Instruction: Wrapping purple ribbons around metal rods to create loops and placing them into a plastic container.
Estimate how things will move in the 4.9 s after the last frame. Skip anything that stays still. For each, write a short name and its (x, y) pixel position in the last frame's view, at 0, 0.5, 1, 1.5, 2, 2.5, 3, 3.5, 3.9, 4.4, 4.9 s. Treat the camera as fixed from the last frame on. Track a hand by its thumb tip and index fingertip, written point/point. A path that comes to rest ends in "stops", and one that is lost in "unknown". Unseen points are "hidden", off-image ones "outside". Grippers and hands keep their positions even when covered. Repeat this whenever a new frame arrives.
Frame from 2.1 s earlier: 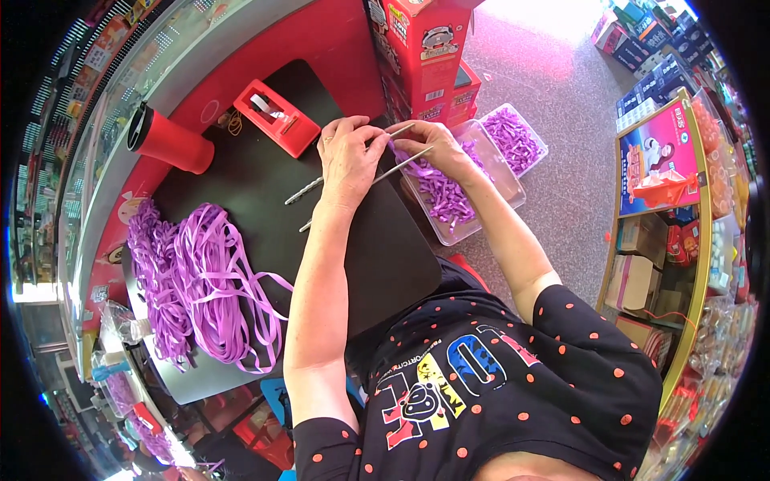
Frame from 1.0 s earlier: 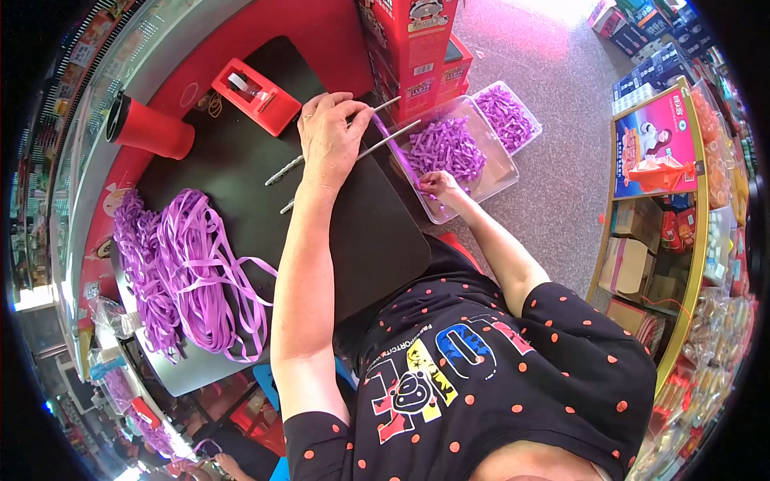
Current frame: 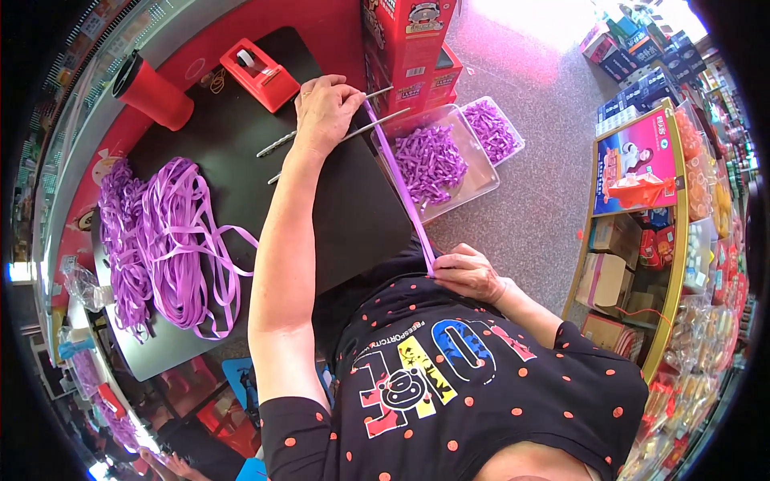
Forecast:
purple ribbon: (401, 186) (410, 190) (384, 58) (355, 77) (377, 122) (391, 152) (396, 150) (367, 88) (370, 104) (372, 120) (375, 119)
left hand: (361, 96)/(356, 93) (362, 95)/(359, 96) (364, 97)/(361, 99) (358, 111)/(362, 103) (353, 114)/(359, 102) (354, 112)/(362, 99) (356, 110)/(364, 98) (354, 110)/(360, 95) (332, 95)/(331, 72) (333, 83)/(352, 80) (392, 131)/(416, 141)
right hand: (441, 283)/(436, 274) (461, 290)/(456, 282) outside (346, 1)/(331, 8) (369, 112)/(351, 109) (442, 199)/(430, 181) (454, 203)/(443, 174) (387, 17)/(359, 13) (376, 55)/(359, 55) (407, 140)/(396, 132) (404, 109)/(396, 109)

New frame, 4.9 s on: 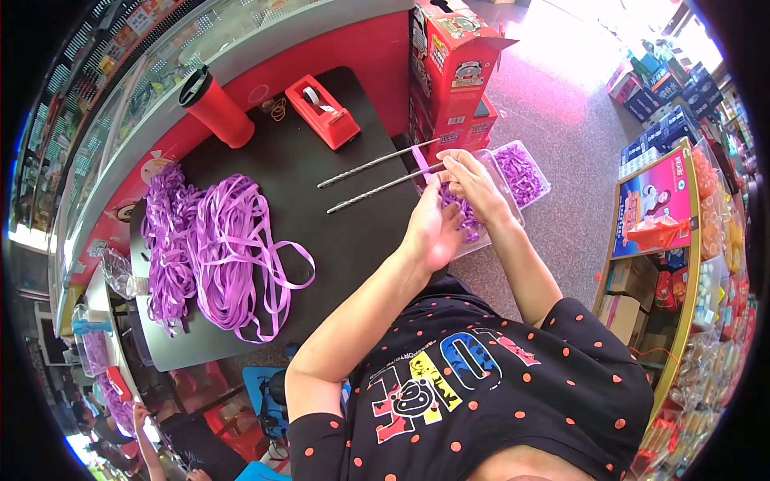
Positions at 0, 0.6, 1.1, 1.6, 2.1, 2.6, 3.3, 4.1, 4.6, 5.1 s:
piece of clear tape: hidden hidden (332, 103) (337, 98) (349, 112) (381, 132) (446, 179) (443, 156) hidden hidden
left hand: (437, 177)/(456, 186) (405, 170)/(433, 167) (413, 169)/(439, 168) unknown
right hand: (448, 158)/(440, 156) (452, 155)/(447, 152) (336, 92)/(343, 100) (334, 96)/(344, 96) (355, 112)/(358, 114) (384, 127)/(387, 129) (458, 182)/(453, 178) (451, 156)/(453, 156) (425, 156)/(432, 153) (423, 159)/(435, 151)

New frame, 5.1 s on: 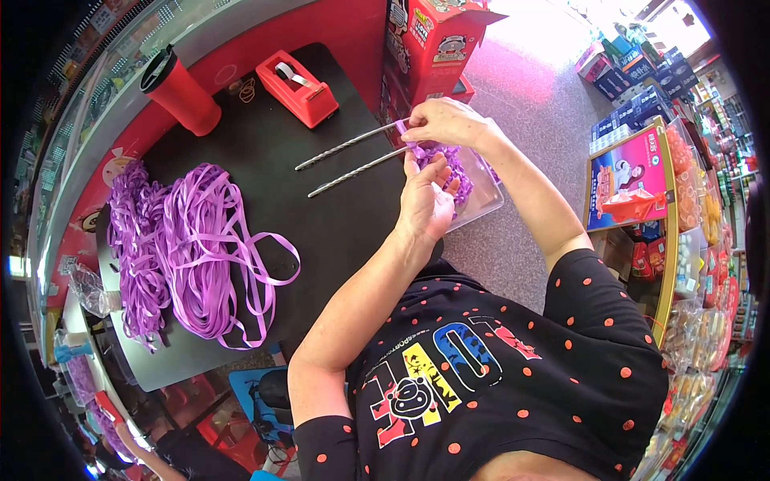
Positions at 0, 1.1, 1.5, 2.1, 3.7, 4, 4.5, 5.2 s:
left hand: (442, 158)/(418, 142) (445, 174)/(416, 151) (447, 176)/(413, 148) (444, 179)/(411, 146) (439, 169)/(420, 146) (435, 169)/(422, 144) (418, 226)/(419, 181) (176, 242)/(172, 236)
right hand: (410, 136)/(420, 128) (412, 136)/(407, 144) (418, 132)/(424, 137) (425, 123)/(420, 133) (437, 139)/(417, 140) (440, 128)/(421, 125) (407, 124)/(409, 127) (463, 120)/(462, 118)

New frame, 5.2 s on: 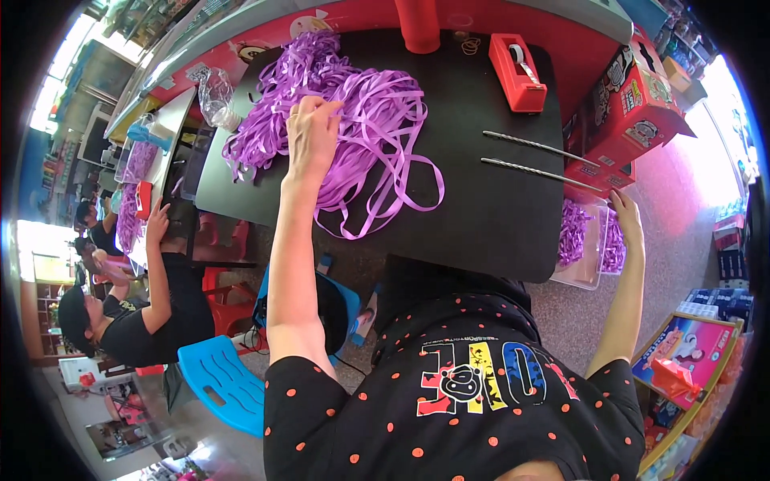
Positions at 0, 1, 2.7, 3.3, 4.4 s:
purple ribbon: (342, 118) (633, 203) (569, 159) (565, 174) (557, 178)
left hand: (335, 114)/(335, 106) (635, 219)/(636, 186) (577, 142)/(568, 136) (569, 157)/(567, 153) (568, 159)/(564, 154)
right hand: (612, 195)/(611, 192) (646, 225)/(628, 200) (570, 172)/(560, 170) (570, 172)/(560, 171) (556, 181)/(558, 175)

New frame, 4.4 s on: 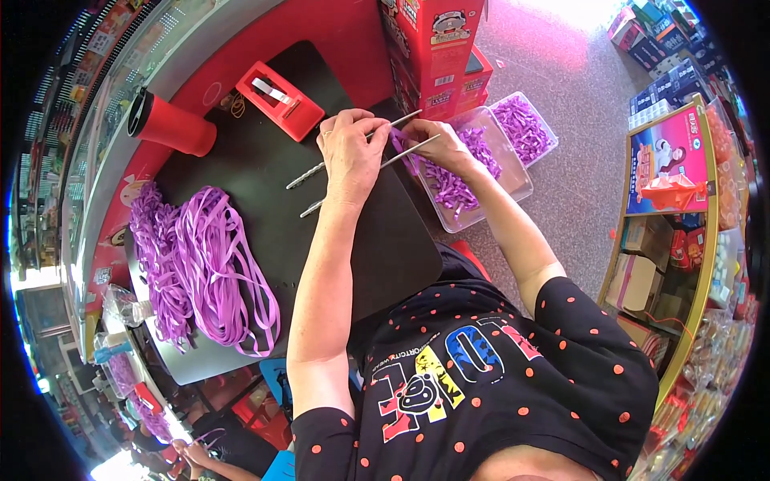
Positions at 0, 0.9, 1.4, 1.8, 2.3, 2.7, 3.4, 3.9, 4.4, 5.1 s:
purple ribbon: (401, 147) (412, 152) (412, 159) (411, 173) (425, 195) (431, 201) (426, 142) (374, 86) (402, 134) (424, 175)
right hand: (407, 145)/(406, 136) (434, 167)/(430, 165) (433, 183)/(436, 177) (441, 223)/(436, 214) (466, 273)/(463, 268) (475, 282)/(469, 264) (552, 180)/(487, 79) outside/(339, 6) (376, 70)/(360, 81) (481, 210)/(463, 198)

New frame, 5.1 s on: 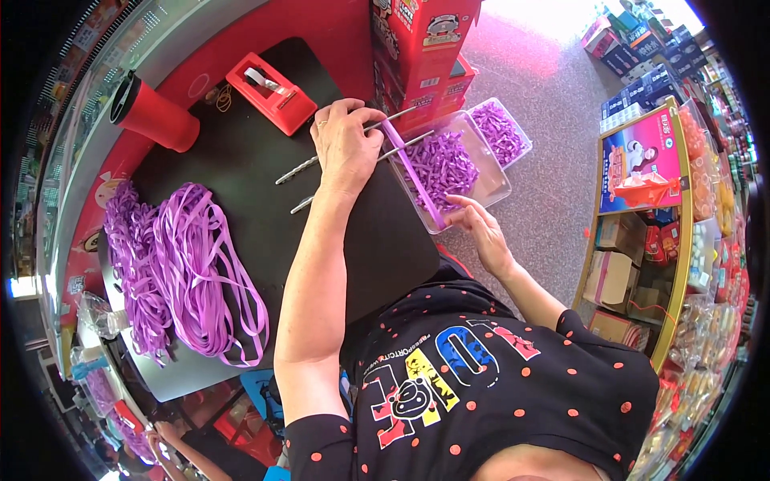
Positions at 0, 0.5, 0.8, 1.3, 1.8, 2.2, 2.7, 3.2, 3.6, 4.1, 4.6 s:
purple ribbon: (413, 173) (423, 177) (418, 159) (378, 105) (397, 136) (391, 140) (394, 139) stops
right hand: (469, 207)/(449, 196) (490, 219)/(470, 209) (507, 172)/(470, 158) (400, 26)/(365, 39) (409, 105)/(392, 107) (425, 158)/(416, 158) (420, 128)/(416, 127) (422, 119)/(418, 122) (301, 59)/(301, 58) (283, 78)/(295, 81) (279, 80)/(297, 79)

